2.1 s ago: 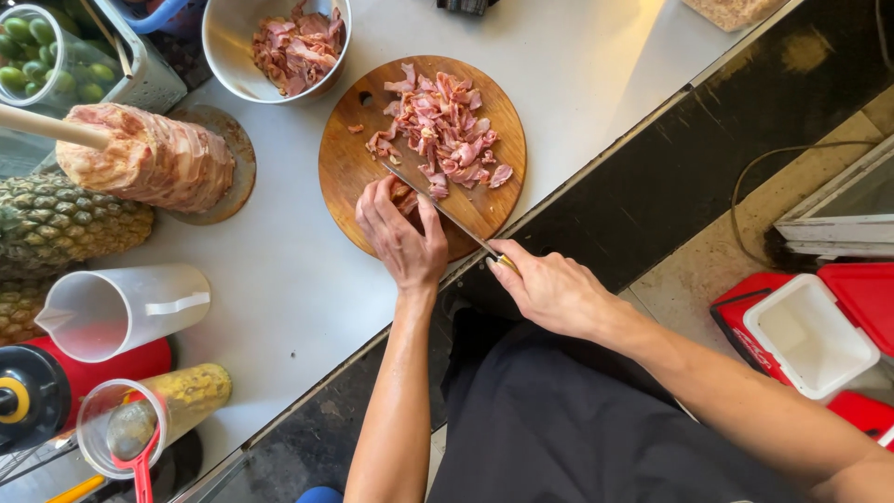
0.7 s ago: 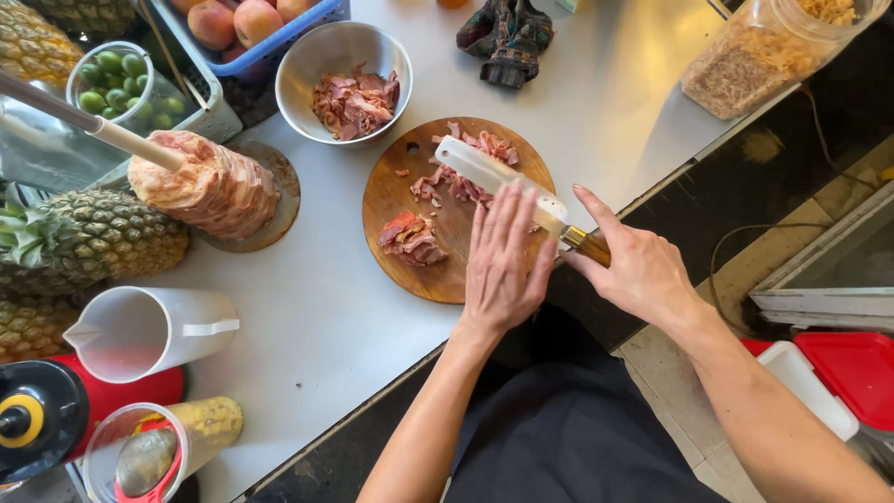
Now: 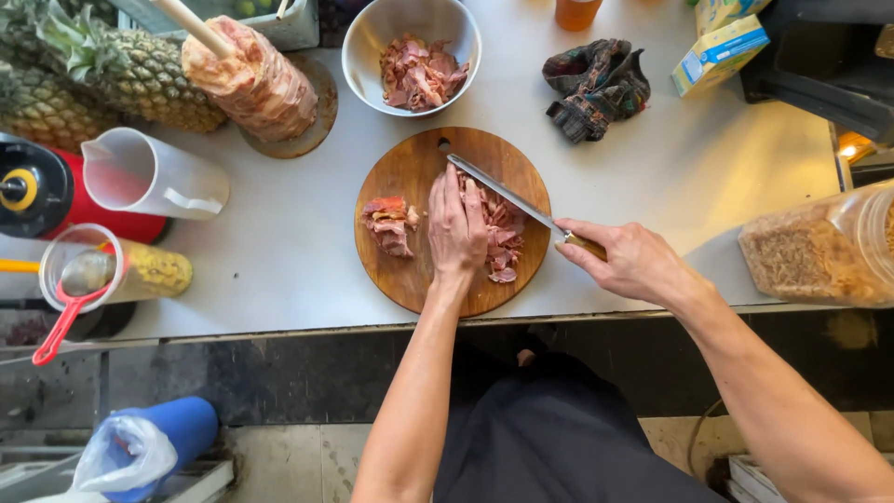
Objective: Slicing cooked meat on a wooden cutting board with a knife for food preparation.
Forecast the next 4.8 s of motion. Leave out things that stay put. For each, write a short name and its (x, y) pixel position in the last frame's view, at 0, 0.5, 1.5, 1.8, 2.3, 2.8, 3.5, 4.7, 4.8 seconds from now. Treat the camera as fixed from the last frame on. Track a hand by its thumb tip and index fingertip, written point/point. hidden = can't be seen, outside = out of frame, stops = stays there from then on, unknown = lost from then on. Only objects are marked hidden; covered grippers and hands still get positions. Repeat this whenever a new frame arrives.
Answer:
cleaver knife with wooden handle: (528, 208) (562, 246) (499, 221) (452, 96) (468, 70) (539, 182) (455, 281) (532, 259) (530, 246)
pile of sliced pink meat: (494, 228) (480, 220) (451, 145) (400, 28) (389, 58) stops
reddish-brown chunk of cooked meat: (390, 224) (390, 224) (390, 224) (390, 224) (390, 224) (395, 233) (354, 229) (370, 190) (370, 190)
left hand: (469, 189)/(448, 166) (523, 259)/(464, 177) (467, 129)/(452, 106) (428, 15)/outside (435, 66)/(439, 53) (443, 197)/(442, 181) (369, 221)/(333, 208) (404, 239)/(412, 217) (403, 243)/(410, 221)
right hand: (566, 252)/(559, 229) (593, 267)/(568, 256) (520, 244)/(495, 226) (462, 128)/(449, 123) (478, 107)/(469, 97) (541, 235)/(545, 202) (482, 323)/(471, 299) (542, 307)/(539, 281) (538, 290)/(539, 263)

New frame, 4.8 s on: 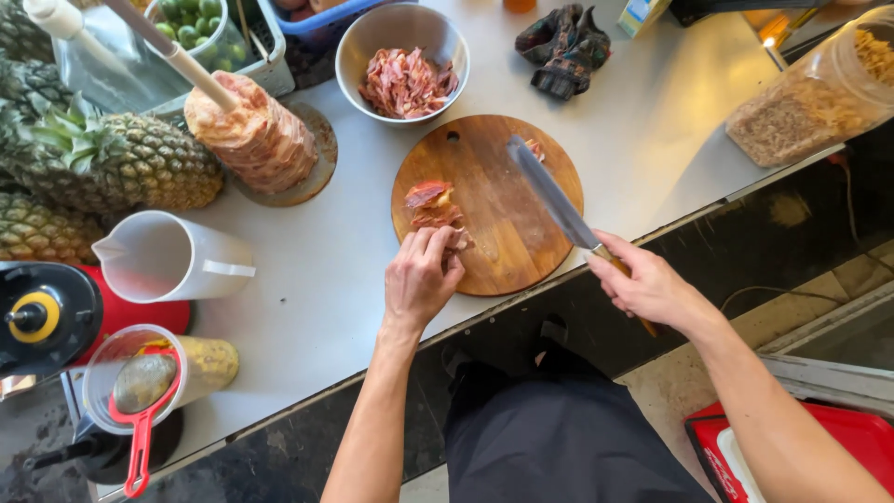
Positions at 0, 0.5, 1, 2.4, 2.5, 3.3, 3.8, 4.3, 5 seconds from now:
cleaver knife with wooden handle: (574, 226) (520, 225) (521, 232) (503, 223) (524, 255) (529, 259) (521, 258) (521, 243) (528, 258)
small slab of pink meat: (450, 236) (478, 207) (472, 214) (467, 207) stops
left hand: (451, 258)/(456, 234) (482, 240)/(485, 207) (475, 239)/(477, 217) (476, 240)/(473, 206) (474, 239)/(473, 207) (478, 241)/(472, 206) (472, 246)/(467, 214) stops
right hand: (597, 264)/(585, 240) (548, 276)/(535, 247) (546, 283)/(531, 254) (536, 279)/(522, 261) (555, 305)/(541, 287) (560, 309)/(547, 292) (550, 310)/(537, 291) (550, 296)/(534, 276) (560, 309)/(544, 292)

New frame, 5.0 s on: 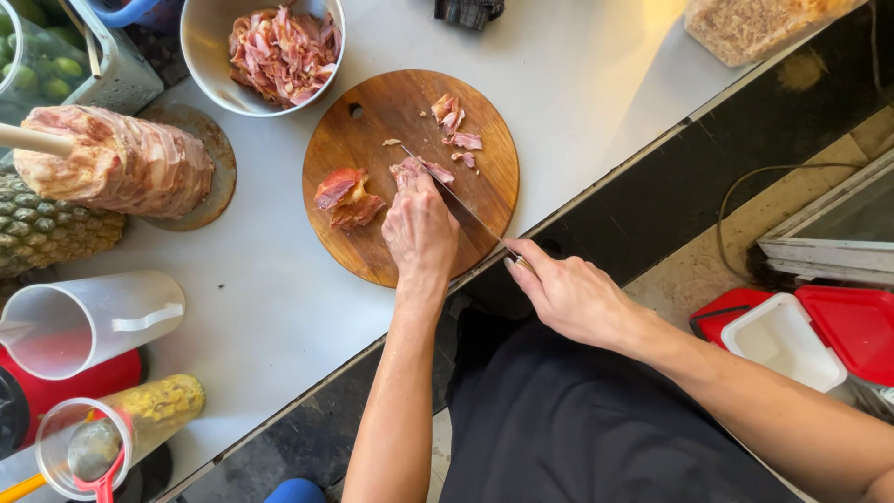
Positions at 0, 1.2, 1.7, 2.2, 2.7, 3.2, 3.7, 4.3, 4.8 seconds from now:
cleaver knife with wooden handle: (472, 215) (454, 198) (475, 216) (462, 205) (452, 198) (468, 218) (458, 206) (473, 196) (467, 212)
left hand: (428, 201)/(420, 175) (428, 203)/(427, 189) (427, 202)/(425, 186) (429, 200)/(426, 179) (426, 200)/(428, 191) (428, 204)/(426, 191) (427, 204)/(426, 193) (425, 195)/(424, 185) (426, 201)/(421, 182)
right hand: (514, 263)/(500, 246) (500, 252)/(486, 234) (514, 262)/(501, 245) (511, 258)/(499, 241) (502, 255)/(489, 235) (516, 267)/(498, 245) (501, 251)/(487, 236) (516, 248)/(502, 228) (511, 266)/(499, 244)

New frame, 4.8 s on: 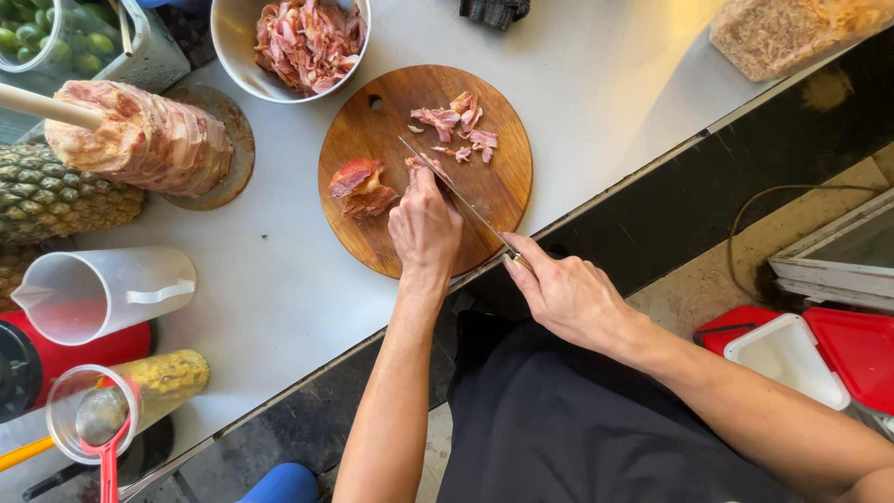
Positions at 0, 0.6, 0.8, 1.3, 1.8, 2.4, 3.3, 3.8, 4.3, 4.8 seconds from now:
cleaver knife with wooden handle: (472, 211) (440, 183) (471, 223) (483, 212) (460, 209) (465, 219) (457, 203) (447, 195) (475, 222) (472, 220)
right hand: (513, 267)/(502, 245) (484, 241)/(473, 223) (509, 266)/(496, 247) (528, 264)/(516, 246) (503, 265)/(490, 243) (506, 270)/(496, 248) (500, 259)/(490, 236) (492, 251)/(480, 229) (520, 273)/(505, 253) (515, 275)/(503, 254)

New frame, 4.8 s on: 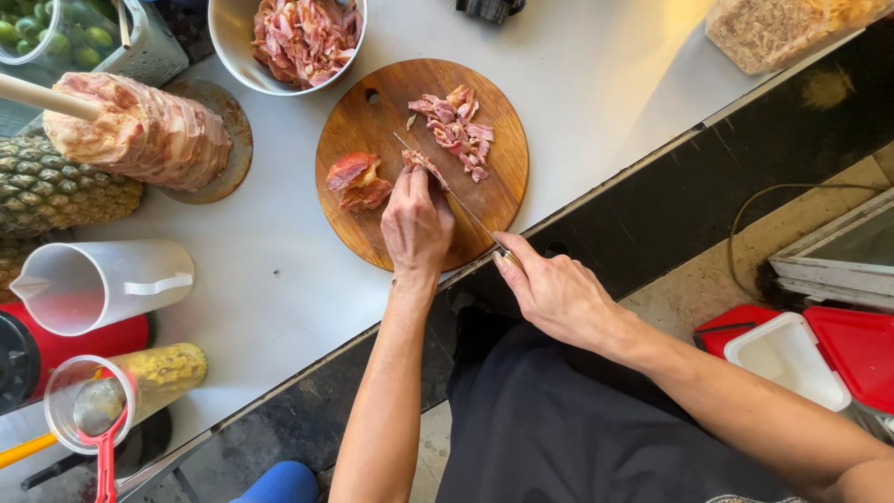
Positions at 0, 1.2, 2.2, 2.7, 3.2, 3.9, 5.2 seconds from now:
cleaver knife with wooden handle: (464, 208) (458, 191) (469, 204) (463, 203) (469, 207) (493, 187) (453, 200)
left hand: (431, 193)/(423, 169) (449, 189)/(445, 174) (442, 191)/(444, 178) (442, 194)/(442, 184) (440, 195)/(443, 183) (434, 180)/(432, 164) (428, 191)/(428, 170)
right hand: (504, 263)/(494, 244) (496, 248)/(489, 230) (503, 252)/(491, 234) (501, 256)/(492, 238) (505, 255)/(495, 237) (524, 240)/(514, 226) (490, 246)/(481, 225)

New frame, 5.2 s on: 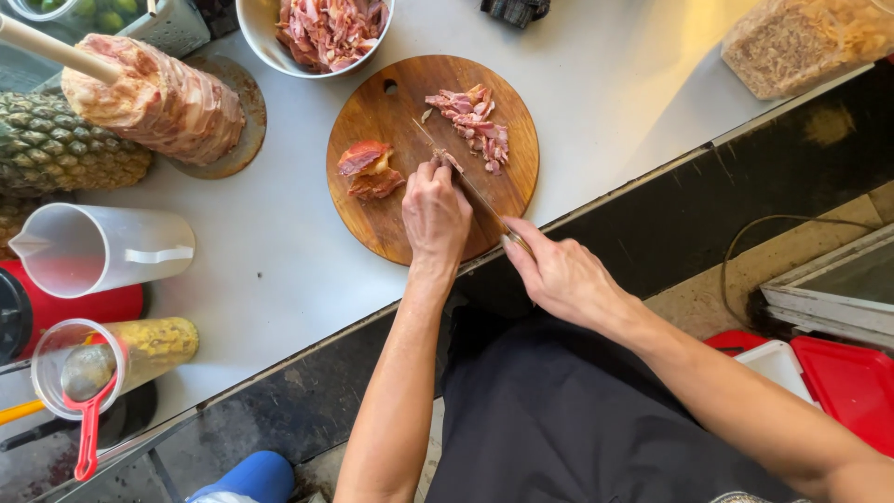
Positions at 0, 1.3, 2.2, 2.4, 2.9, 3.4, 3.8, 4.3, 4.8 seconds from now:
cleaver knife with wooden handle: (476, 196) (456, 178) (476, 200) (474, 197) (465, 185) (474, 195) (462, 180) (499, 193) (472, 190)

